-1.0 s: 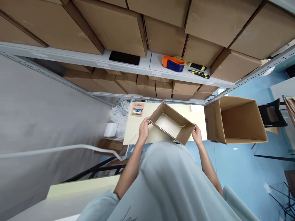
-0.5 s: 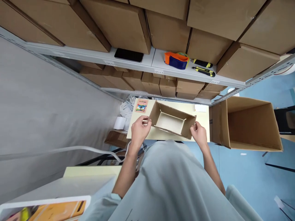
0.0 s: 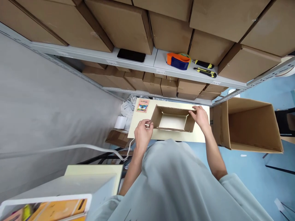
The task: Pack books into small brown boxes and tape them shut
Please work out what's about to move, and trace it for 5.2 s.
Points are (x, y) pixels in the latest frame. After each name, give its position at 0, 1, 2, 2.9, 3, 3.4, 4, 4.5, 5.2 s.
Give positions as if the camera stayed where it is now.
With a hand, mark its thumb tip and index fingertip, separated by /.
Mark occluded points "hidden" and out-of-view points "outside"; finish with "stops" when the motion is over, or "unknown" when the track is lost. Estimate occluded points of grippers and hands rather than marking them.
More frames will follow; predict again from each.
small brown cardboard box: (173, 119) (170, 118) (170, 117) (170, 118) (170, 118) (170, 116) (171, 115) (171, 113) (176, 114)
left hand: (151, 123)/(150, 122) (164, 122)/(154, 111) (162, 115)/(159, 112) (160, 116)/(159, 113) (160, 115)/(159, 113) (160, 112)/(159, 110) (161, 112)/(160, 110) (162, 111)/(161, 109) (166, 112)/(166, 109)
right hand: (190, 111)/(192, 108) (190, 111)/(185, 113) (188, 120)/(188, 117) (187, 122)/(188, 118) (187, 121)/(188, 117) (187, 118)/(188, 114) (188, 118)/(189, 114) (188, 116)/(189, 113) (193, 117)/(194, 113)

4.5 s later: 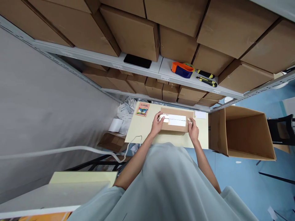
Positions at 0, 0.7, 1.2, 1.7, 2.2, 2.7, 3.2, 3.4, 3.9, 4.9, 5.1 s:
small brown cardboard box: (176, 120) (181, 121) (179, 125) (174, 126) stops
orange and blue tape dispenser: (183, 69) (183, 69) (183, 69) (183, 69) (177, 68) (183, 109) (183, 126) (180, 129) (186, 138) (173, 143) (177, 142)
left hand: (164, 117)/(163, 114) (169, 118)/(168, 115) (165, 124)/(165, 120) (176, 87)/(178, 84) (174, 92)/(176, 88) (178, 120)/(179, 119) (167, 130)/(165, 116) (169, 132)/(170, 124) (170, 144)/(174, 143) (159, 140)/(160, 142) (158, 136)/(159, 137)
right hand: (190, 123)/(190, 119) (195, 124)/(195, 120) (192, 129)/(192, 125) (188, 79)/(189, 75) (179, 74)/(181, 71) (181, 118)/(180, 114) (179, 136)/(181, 131) (181, 137)/(183, 136) (188, 142)/(189, 145) (175, 154)/(182, 150) (180, 151)/(189, 147)

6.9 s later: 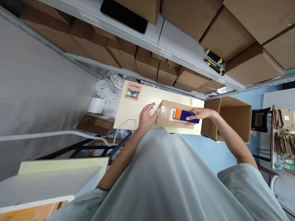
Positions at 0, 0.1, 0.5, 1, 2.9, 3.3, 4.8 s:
small brown cardboard box: (175, 115) (177, 115) (179, 115) hidden (185, 116) (180, 115) (171, 113)
orange and blue tape dispenser: (186, 115) (187, 116) (191, 117) (219, 119) (207, 115) (204, 113) (184, 48)
left hand: (162, 111)/(156, 102) (172, 121)/(166, 102) (177, 126)/(173, 104) unknown
right hand: (186, 121)/(192, 124) (187, 122)/(192, 124) (187, 124)/(191, 124) (220, 123)/(220, 126) (202, 119)/(205, 118) (196, 115)/(197, 121) (189, 56)/(190, 45)

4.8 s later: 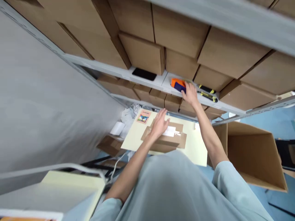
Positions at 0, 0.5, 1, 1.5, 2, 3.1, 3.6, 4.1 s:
left hand: (168, 119)/(167, 110) (154, 135)/(149, 128) (162, 129)/(154, 128) (157, 133)/(152, 130) (162, 134)/(151, 127) unknown
right hand: (182, 90)/(184, 82) (181, 144)/(183, 135) (176, 131)/(185, 129) (178, 135)/(185, 132) (173, 133)/(185, 130) (181, 147)/(184, 142) unknown

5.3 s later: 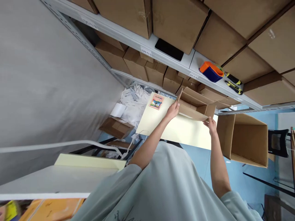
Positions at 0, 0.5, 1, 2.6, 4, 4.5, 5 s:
white foam wrap sheet: hidden hidden hidden (121, 113) (134, 114) (126, 115) (110, 113)
left hand: (180, 103)/(180, 101) (167, 118)/(168, 117) (161, 140)/(158, 141) (130, 124)/(129, 124) (139, 118)/(139, 119) (128, 117)/(132, 117) (114, 118)/(116, 120)
right hand: (209, 115)/(207, 118) (210, 127)/(209, 125) (186, 134)/(183, 134) (132, 115)/(135, 115) (145, 113)/(146, 110) (136, 112)/(139, 111) (113, 110)/(120, 109)

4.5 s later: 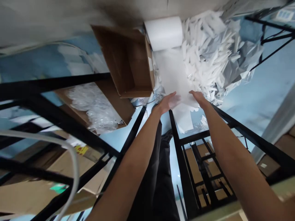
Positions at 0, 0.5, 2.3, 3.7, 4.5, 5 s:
white foam wrap sheet: (174, 79) (225, 125) hidden outside outside outside
left hand: (176, 91)/(178, 95) (205, 145)/(194, 142) unknown
right hand: (189, 91)/(189, 93) (258, 144)/(240, 134) unknown

